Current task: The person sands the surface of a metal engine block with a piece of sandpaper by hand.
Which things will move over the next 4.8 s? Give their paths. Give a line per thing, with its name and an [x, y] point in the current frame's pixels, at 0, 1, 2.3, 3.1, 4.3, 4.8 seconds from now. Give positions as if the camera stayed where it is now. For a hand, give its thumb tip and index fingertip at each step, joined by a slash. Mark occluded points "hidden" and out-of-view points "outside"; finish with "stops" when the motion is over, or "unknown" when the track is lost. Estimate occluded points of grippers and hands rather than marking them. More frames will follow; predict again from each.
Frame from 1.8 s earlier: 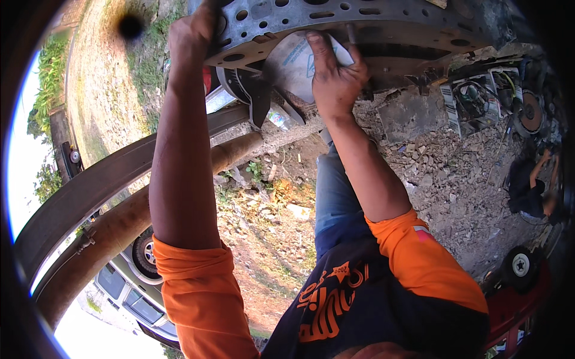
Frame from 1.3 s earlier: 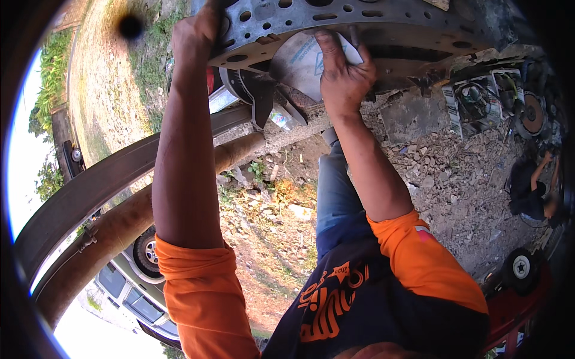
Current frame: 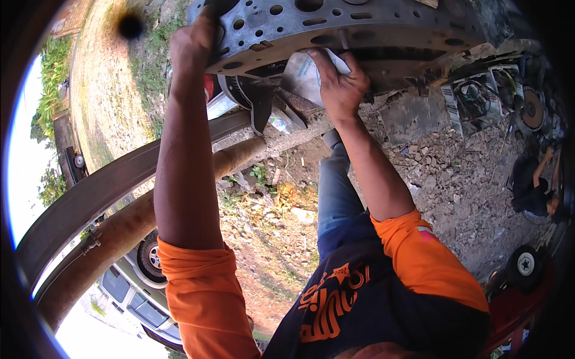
piece of sandpaper with blue-printed backing: [310, 75] [301, 70] [318, 74] [322, 69] [315, 69] [315, 66]
left hand: outside/[207, 14] [208, 3]/[198, 22] [207, 9]/[192, 30] [218, 2]/[204, 19] outside/[204, 11] outside/[227, 3]
right hand: [310, 51]/[318, 48] [303, 48]/[313, 43] [319, 52]/[327, 46] [307, 52]/[327, 47] [306, 55]/[326, 50] [315, 46]/[333, 46]

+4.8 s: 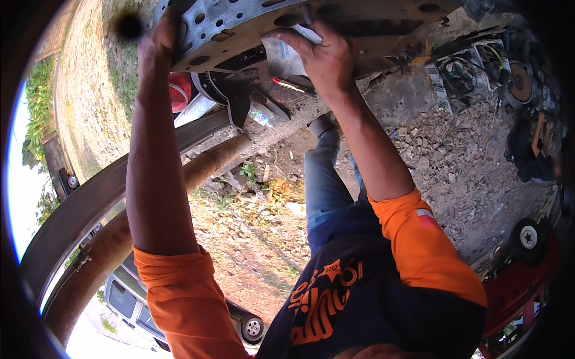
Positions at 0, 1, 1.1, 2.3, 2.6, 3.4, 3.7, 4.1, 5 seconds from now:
piece of sandpaper with blue-printed backing: [287, 53] [300, 53] [286, 49] [297, 51] [304, 54] [284, 54] [288, 56] [299, 57] [296, 61]
left hand: outside/[197, 2] outside outside outside outside outside outside outside outside
right hand: [286, 33]/[305, 31] [287, 36]/[305, 30] [288, 36]/[302, 29] [286, 35]/[300, 25] [286, 37]/[303, 30] [277, 35]/[293, 27] [288, 35]/[293, 26] [290, 34]/[296, 29] [293, 38]/[297, 29]

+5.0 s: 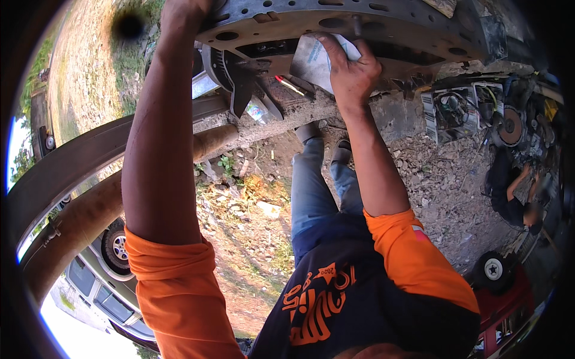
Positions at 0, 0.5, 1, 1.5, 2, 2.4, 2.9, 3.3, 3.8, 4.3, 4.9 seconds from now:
piece of sandpaper with blue-printed backing: [317, 60] [306, 52] [328, 53] [350, 58] [335, 55] [343, 57] [327, 57] [323, 51] [322, 57] [312, 57] [296, 47]
right hand: [321, 38]/[328, 30] [309, 34]/[319, 26] [323, 36]/[340, 33] [345, 40]/[358, 37] [331, 35]/[349, 36] [339, 37]/[351, 36] [323, 33]/[338, 29] [315, 35]/[334, 32] [315, 35]/[332, 30] [304, 39]/[325, 39] [306, 22]/[322, 15]

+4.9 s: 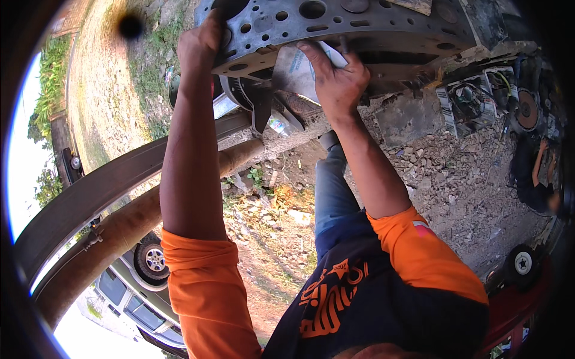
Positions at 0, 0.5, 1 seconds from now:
piece of sandpaper with blue-printed backing: [301, 70] [305, 73] [353, 84]
left hand: [223, 9]/[207, 30] [221, 9]/[203, 39] [221, 6]/[192, 17]
right hand: [306, 47]/[319, 37] [316, 49]/[321, 49] [358, 62]/[370, 65]

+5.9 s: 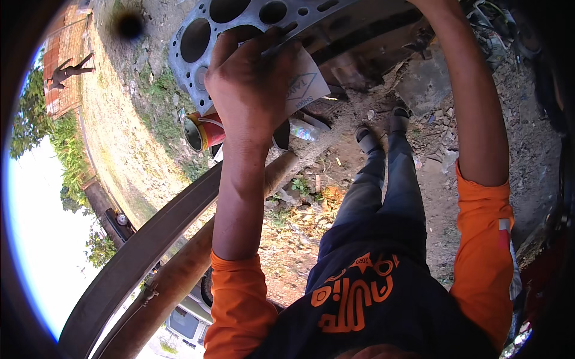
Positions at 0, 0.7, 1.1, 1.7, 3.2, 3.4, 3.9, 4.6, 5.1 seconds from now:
piece of sandpaper with blue-printed backing: [301, 83] [303, 77] [298, 81] [301, 77] [311, 73] [300, 78] [305, 74] [300, 77] [302, 72]
left hand: [294, 46]/[275, 33] [298, 44]/[278, 31] [296, 48]/[278, 35] [298, 46]/[280, 33] [308, 36]/[281, 28] [300, 42]/[279, 29] [300, 40]/[280, 33] [300, 42]/[279, 33] [298, 45]/[283, 35]

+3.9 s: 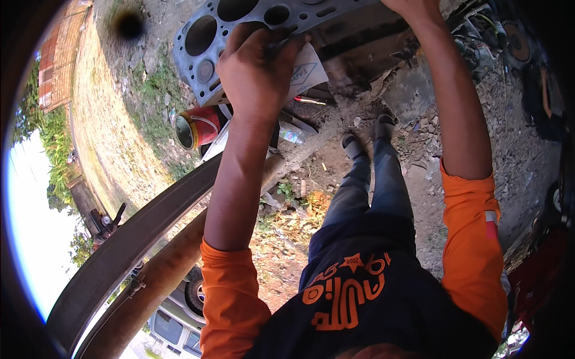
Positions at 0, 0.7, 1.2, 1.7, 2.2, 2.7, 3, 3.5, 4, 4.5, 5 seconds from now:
piece of sandpaper with blue-printed backing: [302, 71] [298, 74] [299, 69] [300, 70] [303, 68] [304, 65] [303, 67] [306, 60] [305, 62] [296, 69] [310, 62]

